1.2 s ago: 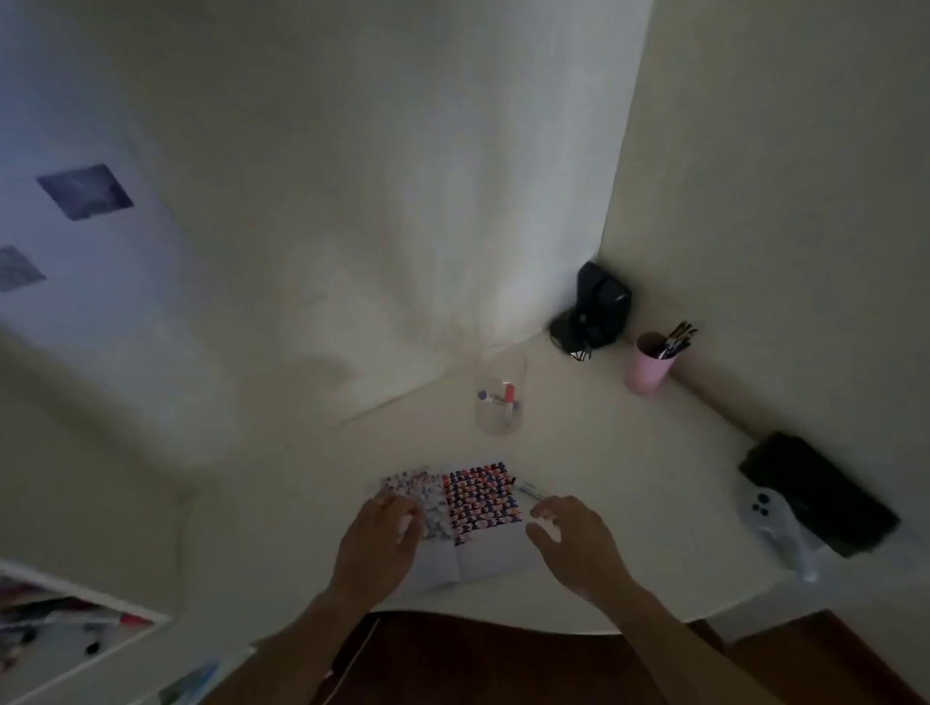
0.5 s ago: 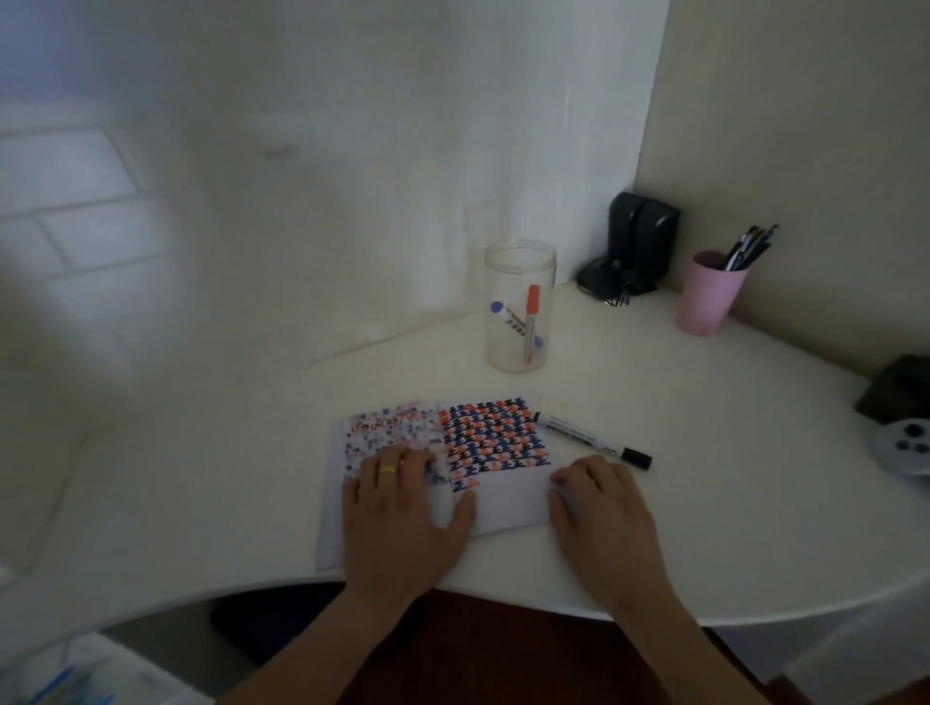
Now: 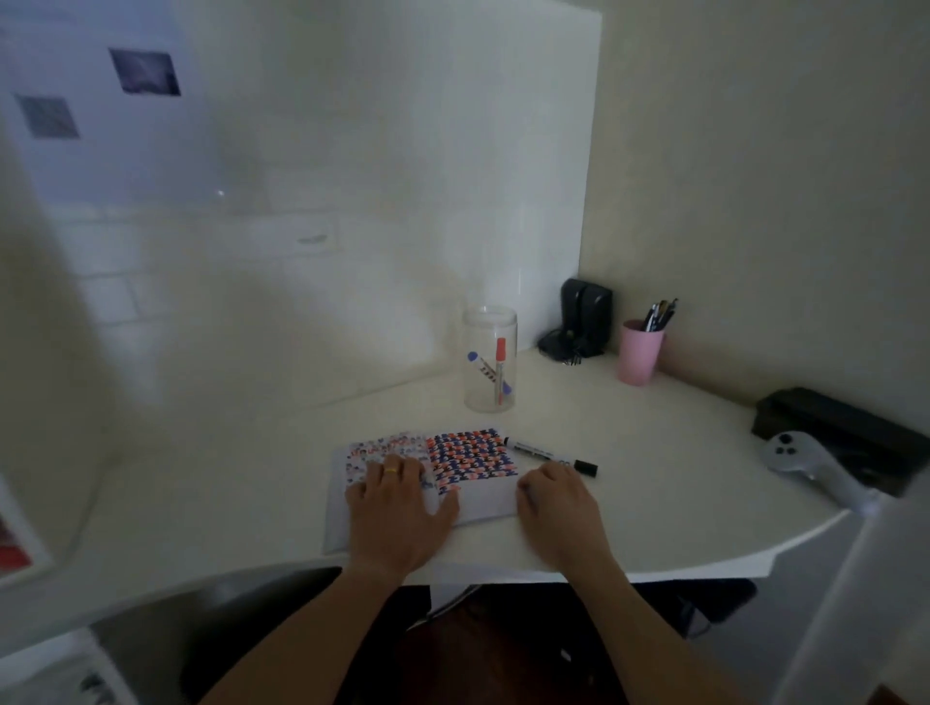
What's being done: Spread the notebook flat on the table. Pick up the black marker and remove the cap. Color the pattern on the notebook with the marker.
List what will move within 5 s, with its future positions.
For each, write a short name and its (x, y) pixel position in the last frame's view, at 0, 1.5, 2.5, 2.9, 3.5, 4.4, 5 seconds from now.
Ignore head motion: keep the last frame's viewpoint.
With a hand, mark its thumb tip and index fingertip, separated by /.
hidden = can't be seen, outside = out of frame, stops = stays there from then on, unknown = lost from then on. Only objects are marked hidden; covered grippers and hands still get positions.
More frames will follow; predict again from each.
white marker with black ends: (549, 456) (505, 421) (551, 394) (547, 379) (530, 452) (532, 458) (526, 460)
black marker cap: (586, 468) (456, 440) (428, 411) (453, 454) stops
left hand: (456, 492)/(420, 487) (459, 429)/(461, 426) (425, 404)/(418, 420) (449, 445)/(459, 441) stops
right hand: (525, 485)/(525, 490) (461, 421)/(466, 422) (513, 383)/(504, 393) (500, 385)/(492, 387) (467, 462)/(471, 460) (476, 468)/(474, 465) (466, 468)/(469, 464)

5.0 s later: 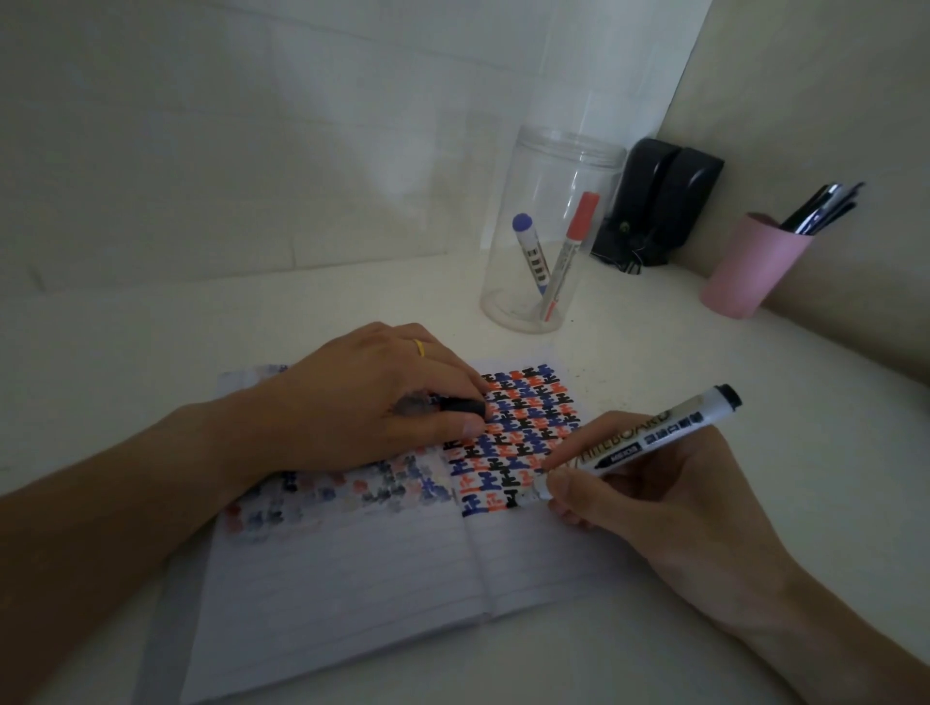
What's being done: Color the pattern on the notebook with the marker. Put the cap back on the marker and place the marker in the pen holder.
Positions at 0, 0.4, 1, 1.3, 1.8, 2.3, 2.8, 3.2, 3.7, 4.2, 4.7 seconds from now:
white marker with black ends: (634, 446) (658, 419) (613, 321) (605, 313) (567, 301) (554, 316) (559, 329) (539, 352) (515, 384) outside (537, 222)
black marker cap: (459, 406) (461, 408) (455, 404) (406, 308) (426, 324) (445, 321) (456, 333) (472, 321) (523, 310) outside (545, 196)
left hand: (486, 418)/(498, 403) (490, 418)/(499, 402) (486, 400)/(494, 398) (421, 299)/(446, 305) (434, 329)/(455, 280) (446, 328)/(451, 294) (448, 307)/(454, 337) (480, 325)/(487, 304) (432, 303)/(447, 274) (417, 303)/(431, 274) (422, 305)/(435, 282)
right hand: (545, 475)/(553, 465) (574, 455)/(577, 456) (580, 316)/(559, 308) (585, 312)/(571, 310) (585, 302)/(555, 297) (572, 322)/(540, 312) (572, 333)/(540, 319) (559, 374)/(555, 354) (519, 378)/(518, 291) (707, 16)/outside (618, 127)/(614, 119)

